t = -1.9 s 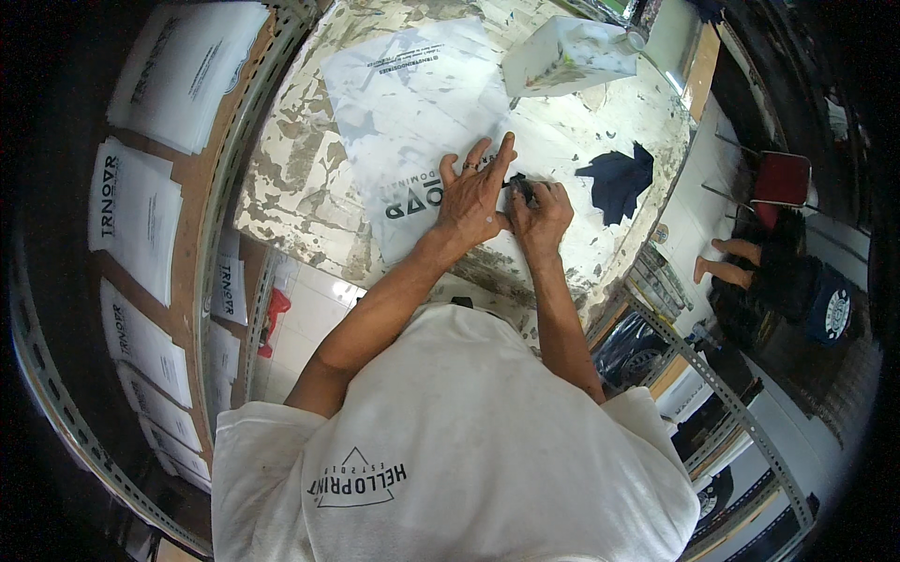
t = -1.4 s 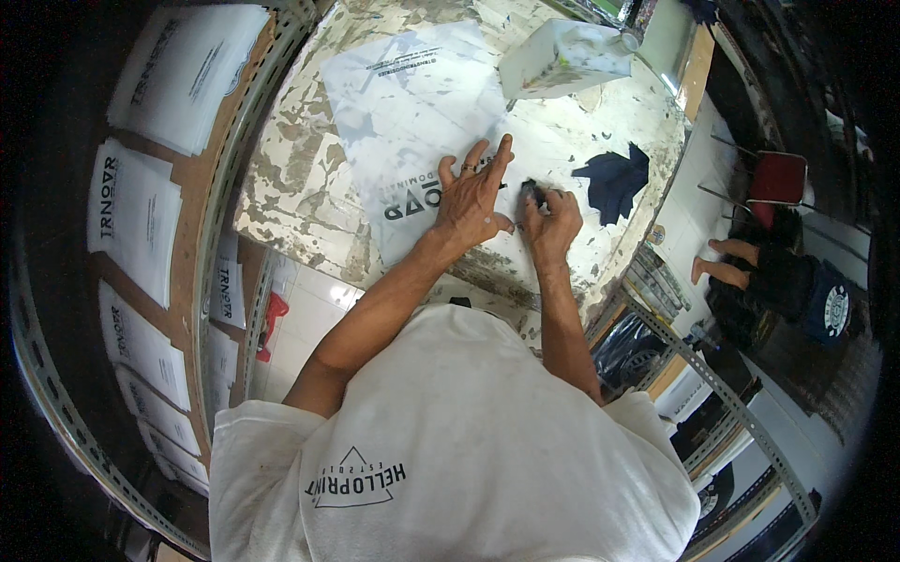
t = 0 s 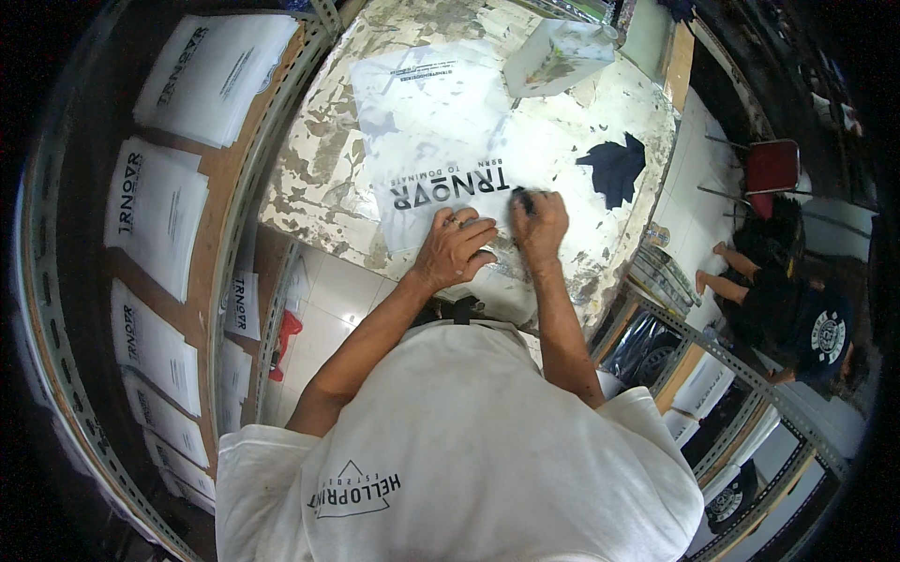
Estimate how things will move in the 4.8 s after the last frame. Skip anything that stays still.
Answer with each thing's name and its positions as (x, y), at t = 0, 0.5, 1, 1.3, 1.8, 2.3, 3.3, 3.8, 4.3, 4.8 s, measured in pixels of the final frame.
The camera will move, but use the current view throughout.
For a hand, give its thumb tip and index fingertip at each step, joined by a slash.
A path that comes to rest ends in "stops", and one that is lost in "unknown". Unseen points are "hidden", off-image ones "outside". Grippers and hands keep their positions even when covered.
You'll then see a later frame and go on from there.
translucent TRNOVR printed bag: (436, 138) (436, 138) (436, 138) (436, 138) (436, 138) (436, 138) (413, 159) (382, 218) (326, 293) (292, 336)
small dark cloth wad: (523, 198) (523, 198) (530, 194) (526, 197) (571, 225) (560, 216) (568, 200) (570, 200) (578, 213) (535, 269)
left hand: (491, 259)/(493, 235) (493, 262)/(494, 234) (494, 264)/(493, 235) (494, 264)/(494, 235) (474, 260)/(473, 240) (414, 252)/(380, 223) (388, 243)/(388, 246) (332, 285)/(325, 279) (279, 329)/(271, 316) (255, 373)/(254, 364)
right hand: (517, 202)/(524, 196) (517, 201)/(525, 197) (523, 199)/(530, 196) (525, 200)/(531, 196) (568, 227)/(575, 220) (557, 216)/(565, 211) (563, 197)/(571, 196) (564, 196)/(572, 195) (572, 207)/(578, 209) (525, 261)/(535, 260)

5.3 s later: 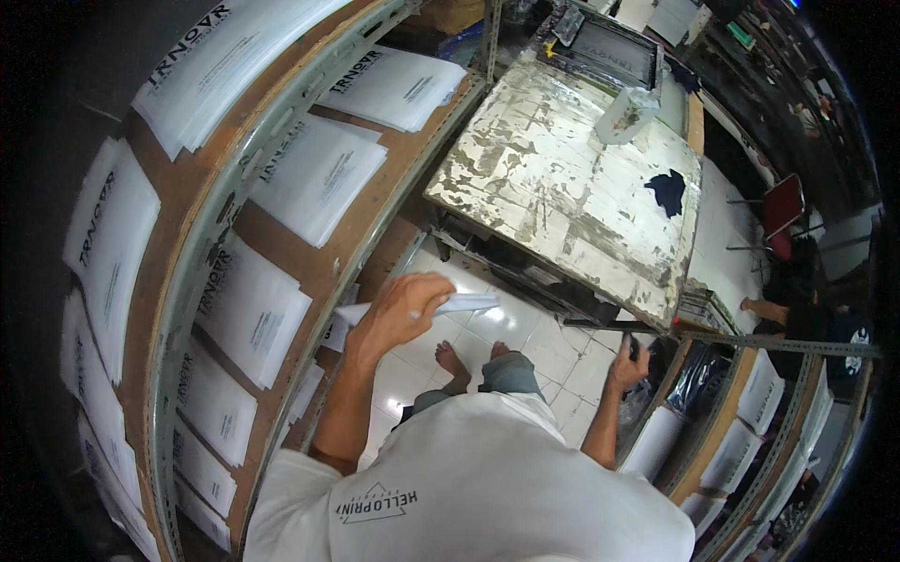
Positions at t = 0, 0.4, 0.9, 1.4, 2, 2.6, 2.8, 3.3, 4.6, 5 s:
translucent TRNOVR printed bag: (453, 302) (506, 215) (344, 179) (337, 183) stops
translucent TRNOVR printed bag: (335, 312) (335, 312) (335, 312) (335, 312) (324, 312) (342, 297) (393, 290) (535, 229) (562, 131) (572, 141)
small dark cloth wad: (633, 347) (633, 386) (632, 374) (628, 375) (583, 450) (570, 462) (578, 449) (625, 426) (684, 321) (679, 279)
left hand: (446, 296)/(451, 291) (409, 170)/(411, 162) (258, 204)/(262, 204) (244, 215)/(229, 214) (345, 334)/(337, 329) (353, 319)/(352, 320) (393, 301)/(393, 299) (578, 171)/(572, 166) (537, 95)/(542, 87) (540, 210)/(552, 206)
right hand: (627, 338)/(633, 341) (627, 378)/(634, 384) (626, 367)/(634, 375) (622, 372)/(626, 376) (581, 445)/(585, 449) (566, 457)/(569, 462) (574, 445)/(577, 449) (623, 419)/(625, 422) (678, 314)/(682, 316) (676, 275)/(681, 274)

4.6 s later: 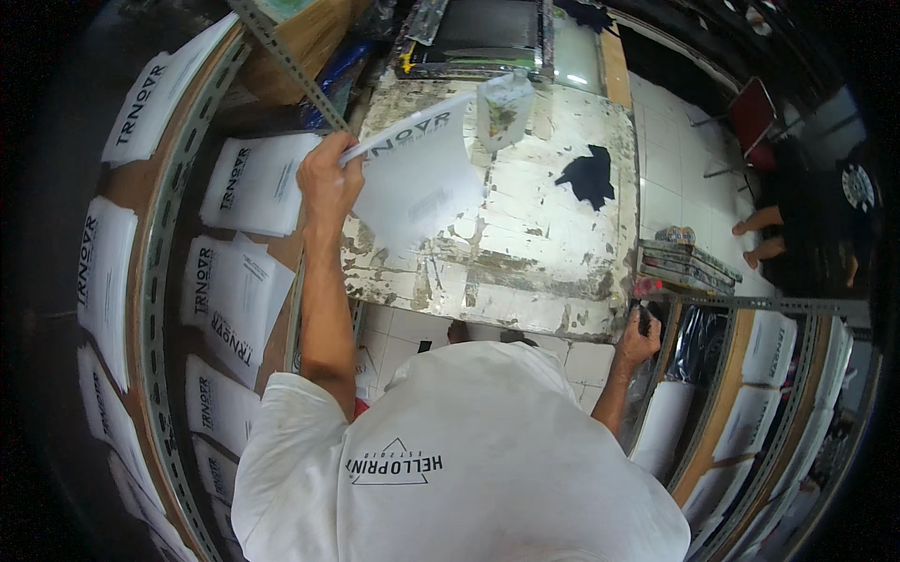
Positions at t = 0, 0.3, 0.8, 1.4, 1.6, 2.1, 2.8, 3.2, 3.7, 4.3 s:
translucent TRNOVR printed bag: (418, 176) (433, 181) (445, 221) stops
small dark cloth wad: (644, 319) (625, 276) (501, 227) (499, 215) (491, 229) (489, 217) (492, 205) (495, 198) (497, 215) (498, 225)
left hand: (362, 161)/(362, 150) (422, 275)/(433, 267) (454, 308)/(457, 288) stops
right hand: (634, 312)/(640, 313) (619, 273)/(626, 270) (500, 232)/(503, 225) (500, 221)/(501, 214) (493, 234)/(494, 227) (492, 223)/(492, 217) (493, 210)/(495, 203) (498, 204)/(499, 199) (498, 220)/(500, 217) (501, 232)/(503, 227)

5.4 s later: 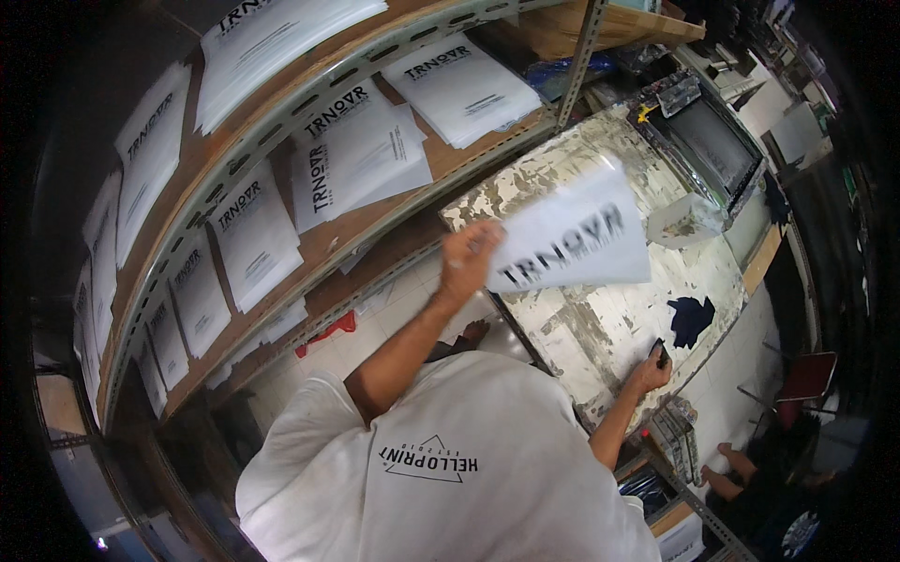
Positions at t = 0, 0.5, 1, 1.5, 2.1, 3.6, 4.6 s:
translucent TRNOVR printed bag: (570, 236) (397, 152) (396, 175) stops
small dark cloth wad: (660, 353) (645, 366) (637, 373) (640, 364) (378, 240) (339, 243) (339, 244)
left hand: (498, 232)/(499, 232) (327, 197)/(326, 195) (306, 222)/(289, 226) (303, 227)/(298, 226) (319, 259)/(314, 242) (327, 258)/(329, 236) (326, 257)/(327, 231)
right hand: (660, 347)/(659, 350) (644, 359)/(646, 365) (636, 364)/(640, 374) (636, 360)/(643, 365) (376, 243)/(377, 233) (343, 243)/(341, 237) (348, 251)/(345, 244)

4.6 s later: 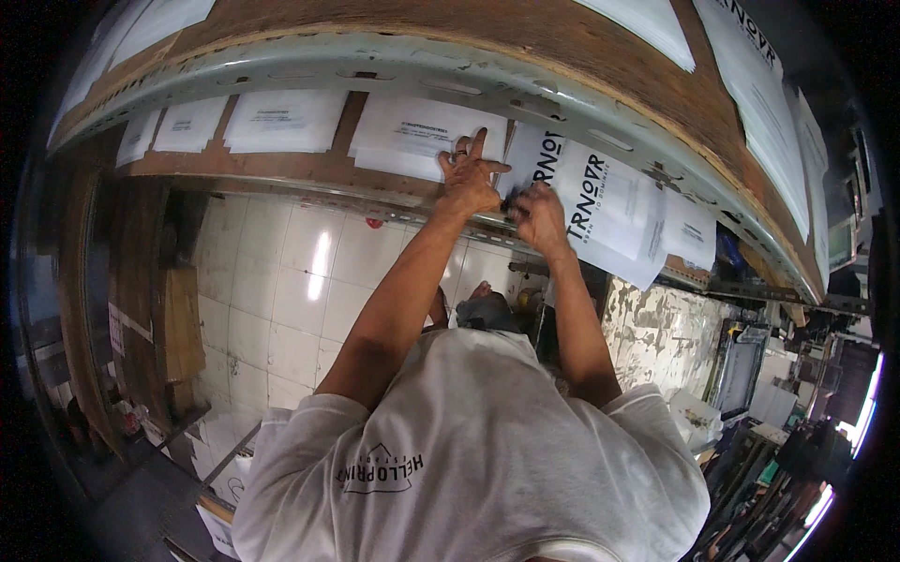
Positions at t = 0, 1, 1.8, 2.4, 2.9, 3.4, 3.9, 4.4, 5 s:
translucent TRNOVR printed bag: (544, 157) (544, 157) (544, 157) (544, 157) (544, 157) (531, 190) (518, 169) (512, 158) (513, 162)
small dark cloth wad: (512, 201) (579, 433) (569, 473) (579, 444) (574, 398) (569, 406) (575, 397) (587, 375) (543, 258)
left hand: (487, 196)/(507, 174) (518, 231)/(516, 234) (532, 198)/(522, 184) (498, 207)/(494, 178) (510, 110)/(509, 98) (485, 101)/(479, 90) (458, 86)/(448, 81) (436, 167)/(424, 137) (470, 222)/(475, 198)
right hand: (515, 215)/(516, 207) (580, 432)/(583, 434) (569, 470)/(570, 473) (581, 441)/(580, 444) (571, 390)/(577, 392) (570, 402)/(574, 406) (575, 394)/(578, 397) (586, 369)/(590, 370) (543, 266)/(552, 255)

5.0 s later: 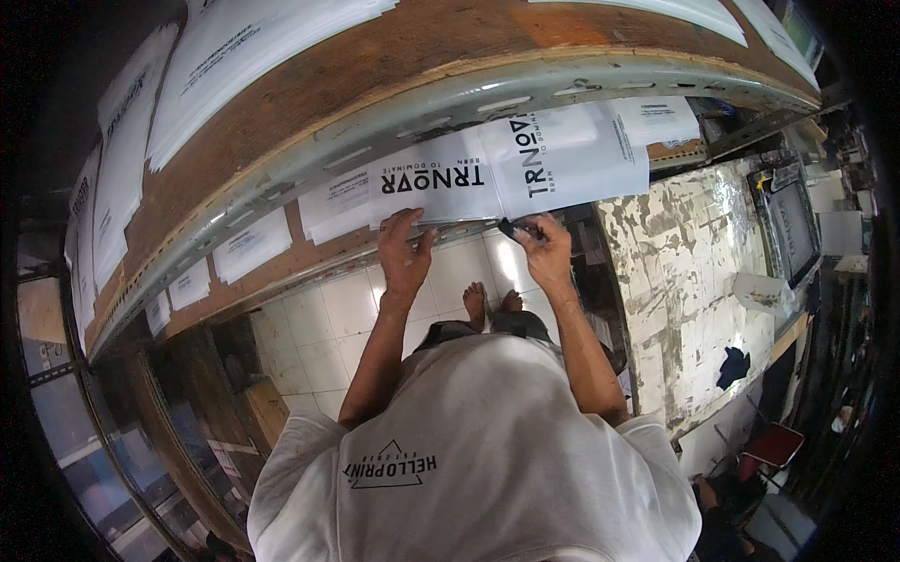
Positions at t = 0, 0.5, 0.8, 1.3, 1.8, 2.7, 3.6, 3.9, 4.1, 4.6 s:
translucent TRNOVR printed bag: (429, 163) (429, 163) (459, 175) hidden hidden hidden hidden hidden hidden hidden
small dark cloth wad: (512, 228) (495, 216) (482, 205) hidden hidden hidden hidden hidden hidden hidden
left hand: (431, 233)/(421, 212) (415, 229)/(410, 208) (428, 229)/(430, 207) (435, 235)/(438, 214) stops
right hand: (517, 234)/(519, 220) (497, 218)/(495, 212) (481, 208)/(486, 200) (464, 213)/(471, 205) (473, 223)/(478, 201) (475, 209)/(475, 184) (475, 215)/(476, 191) (474, 214)/(472, 191) stops

